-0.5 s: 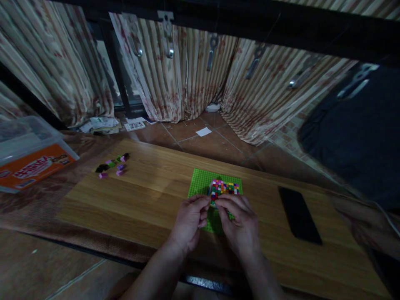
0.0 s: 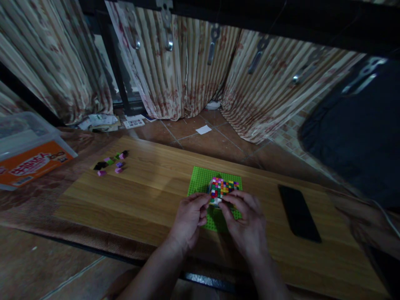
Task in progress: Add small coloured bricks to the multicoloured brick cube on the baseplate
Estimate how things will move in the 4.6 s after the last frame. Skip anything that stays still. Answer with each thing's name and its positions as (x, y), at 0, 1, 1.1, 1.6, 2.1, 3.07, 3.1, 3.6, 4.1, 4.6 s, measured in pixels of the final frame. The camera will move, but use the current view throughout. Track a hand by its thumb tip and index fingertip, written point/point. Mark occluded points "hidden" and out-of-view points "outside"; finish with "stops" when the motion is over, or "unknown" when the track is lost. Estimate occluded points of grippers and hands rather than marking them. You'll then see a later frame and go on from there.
left hand: (213, 198)/(209, 200) (215, 197)/(208, 202) (214, 198)/(208, 201) (214, 196)/(209, 200) (216, 197)/(208, 201) (217, 197)/(209, 201) (217, 197)/(209, 201) (193, 184)/(202, 181) (201, 186)/(212, 178) (199, 191)/(201, 189)
right hand: (223, 203)/(222, 200) (223, 202)/(217, 201) (221, 202)/(214, 201) (221, 201)/(216, 197) (220, 200)/(215, 200) (218, 202)/(212, 206) (218, 202)/(212, 206) (222, 205)/(217, 203) (213, 208)/(206, 204) (238, 200)/(233, 193)

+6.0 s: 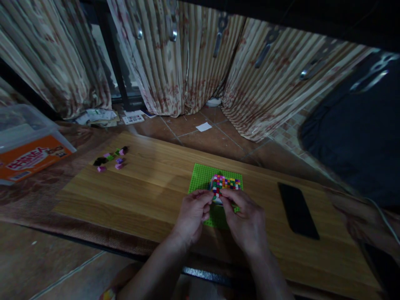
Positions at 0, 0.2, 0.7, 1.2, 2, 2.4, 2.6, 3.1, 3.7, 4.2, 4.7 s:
handful of small coloured bricks: hidden hidden hidden (201, 195) (205, 197) (194, 200) (198, 201) stops
left hand: (216, 194)/(211, 197) (217, 195)/(211, 197) (215, 194)/(209, 197) (196, 179)/(209, 173) (199, 179)/(215, 175) (202, 187)/(204, 186) (207, 189)/(208, 188) (207, 189)/(209, 189) stops
right hand: (225, 197)/(218, 193) (224, 197)/(217, 194) (224, 197)/(218, 193) (221, 203)/(216, 198) (221, 203)/(214, 201) (244, 195)/(235, 190) (237, 197)/(231, 194) (227, 199)/(222, 195) (226, 198)/(222, 195) (227, 198)/(224, 196) (224, 199)/(221, 197)

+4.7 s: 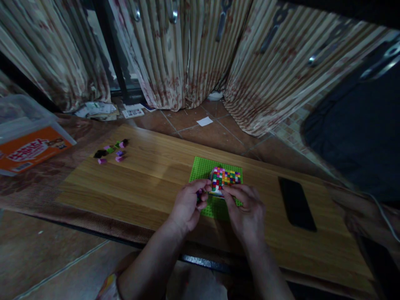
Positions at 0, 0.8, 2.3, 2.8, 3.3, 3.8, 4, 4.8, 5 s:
handful of small coloured bricks: (199, 196) (200, 196) (208, 188) (194, 188) (196, 191) (197, 192) (199, 193) (212, 190) (214, 190)
small green brick: hidden hidden (212, 193) (199, 192) (200, 195) (200, 196) (202, 197) (217, 195) (219, 194)
left hand: (208, 183)/(211, 184) (209, 184)/(212, 184) (198, 168)/(218, 166) (193, 170)/(202, 172) (199, 176)/(205, 177) (200, 178)/(207, 179) (203, 179)/(208, 180) (196, 168)/(223, 168) (197, 168)/(224, 167)
right hand: (224, 192)/(221, 190) (225, 192)/(221, 190) (218, 198)/(211, 198) (243, 190)/(238, 186) (230, 191)/(226, 189) (227, 189)/(229, 186) (227, 189)/(230, 187) (231, 193)/(227, 188) (224, 198)/(222, 191)

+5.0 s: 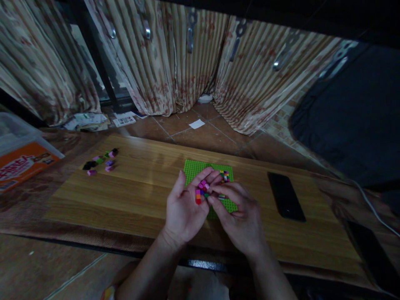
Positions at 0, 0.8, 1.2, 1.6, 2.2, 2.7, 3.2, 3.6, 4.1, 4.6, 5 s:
handful of small coloured bricks: (202, 191) (184, 191) (186, 194) (189, 195) (190, 195) (200, 191) (198, 190) (188, 196) (190, 198) (191, 197) (200, 192)
small green brick: (207, 195) (221, 187) (218, 187) hidden hidden hidden hidden hidden hidden hidden hidden
small dark purple brick: hidden hidden hidden hidden (194, 199) (205, 197) (217, 191) (224, 187) hidden hidden hidden
small light pink brick: (207, 186) (187, 188) hidden hidden hidden (204, 185) (203, 184) hidden hidden hidden (205, 189)
left hand: (184, 171)/(210, 168) (180, 175)/(190, 176) (188, 178)/(192, 179) (192, 182)/(196, 181) (195, 184)/(197, 182) (184, 171)/(207, 168) (184, 170)/(206, 168) (193, 184)/(195, 182) (197, 185)/(199, 183) (197, 186)/(198, 183) (189, 172)/(210, 170)
right hand: (212, 198)/(209, 192) (224, 190)/(223, 189) (219, 190)/(220, 188) (220, 190)/(224, 186) (218, 190)/(222, 187) (221, 192)/(217, 189) (222, 194)/(217, 191) (225, 190)/(224, 188) (221, 190)/(225, 189) (220, 190)/(224, 190) (247, 182)/(245, 181)

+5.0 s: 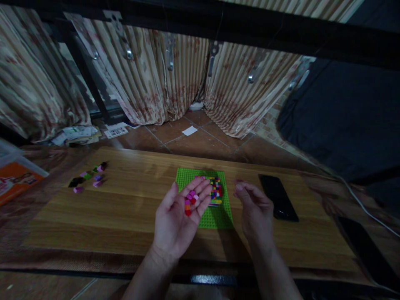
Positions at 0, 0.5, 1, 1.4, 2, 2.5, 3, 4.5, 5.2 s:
handful of small coloured bricks: (191, 202) (204, 205) (176, 203) (179, 203) (184, 206) (188, 201) (201, 209) (181, 206) (180, 204)
small light pink brick: (196, 197) (211, 202) (223, 197) (215, 195) hidden hidden hidden hidden hidden
small red brick: (193, 201) (207, 203) hidden hidden hidden (190, 202) hidden hidden hidden
left hand: (179, 181)/(200, 178) (187, 183)/(215, 181) (178, 190)/(183, 187) (184, 192)/(188, 189) (188, 193)/(191, 190) (177, 182)/(197, 179) (190, 185)/(213, 183) (187, 193)/(190, 190) (181, 188)/(187, 187)
right hand: (238, 187)/(236, 186) (214, 202)/(209, 200) (226, 198)/(224, 197) (217, 198)/(216, 196) (215, 198)/(223, 194) (228, 191)/(231, 190) (213, 202)/(205, 199) (221, 193)/(223, 194) (222, 191)/(226, 194)

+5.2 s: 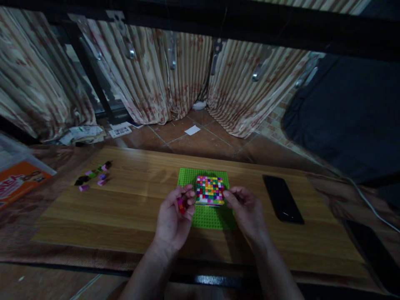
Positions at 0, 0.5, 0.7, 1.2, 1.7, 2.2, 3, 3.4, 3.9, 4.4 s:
handful of small coloured bricks: (182, 204) (197, 206) (198, 206) (180, 205) (184, 209) (184, 209) (184, 209) (183, 209) (184, 210) (180, 204)
small red brick: hidden (203, 202) (204, 202) (227, 196) (222, 198) (224, 198) (224, 198) hidden hidden hidden
left hand: (183, 188)/(190, 187) (180, 183)/(206, 177) (180, 183)/(206, 177) (186, 193)/(189, 190) (191, 194)/(194, 193) (192, 194)/(195, 192) (192, 194)/(194, 192) (192, 194)/(194, 193) (193, 194)/(195, 192) (178, 186)/(190, 185)
right hand: (225, 192)/(229, 195) (205, 208)/(198, 204) (208, 206)/(201, 204) (227, 198)/(226, 196) (221, 199)/(225, 200) (224, 199)/(225, 199) (222, 196)/(227, 199) (230, 192)/(228, 200) (224, 195)/(226, 198) (237, 189)/(236, 198)

